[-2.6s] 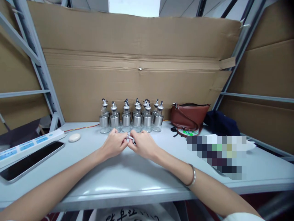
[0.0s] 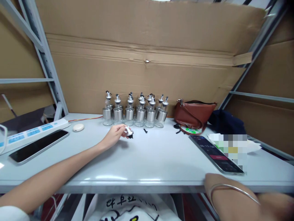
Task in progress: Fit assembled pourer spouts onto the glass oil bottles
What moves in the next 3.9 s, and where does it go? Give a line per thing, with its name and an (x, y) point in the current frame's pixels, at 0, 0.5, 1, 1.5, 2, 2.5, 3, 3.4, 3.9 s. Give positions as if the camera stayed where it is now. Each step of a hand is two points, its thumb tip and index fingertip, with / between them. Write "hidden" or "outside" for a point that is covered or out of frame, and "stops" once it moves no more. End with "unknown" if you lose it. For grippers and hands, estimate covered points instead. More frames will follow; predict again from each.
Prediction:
silver and black pourer spout: (129, 132) (124, 131) (125, 131) (126, 135) (127, 136) (127, 137) (134, 147) (139, 154) (137, 155)
left hand: (127, 126)/(130, 131) (125, 122)/(127, 129) (131, 130)/(131, 131) (127, 133)/(133, 130) (129, 133)/(137, 131) (129, 134)/(132, 137) (136, 142)/(128, 143) (144, 154)/(151, 141) (141, 157)/(151, 149)

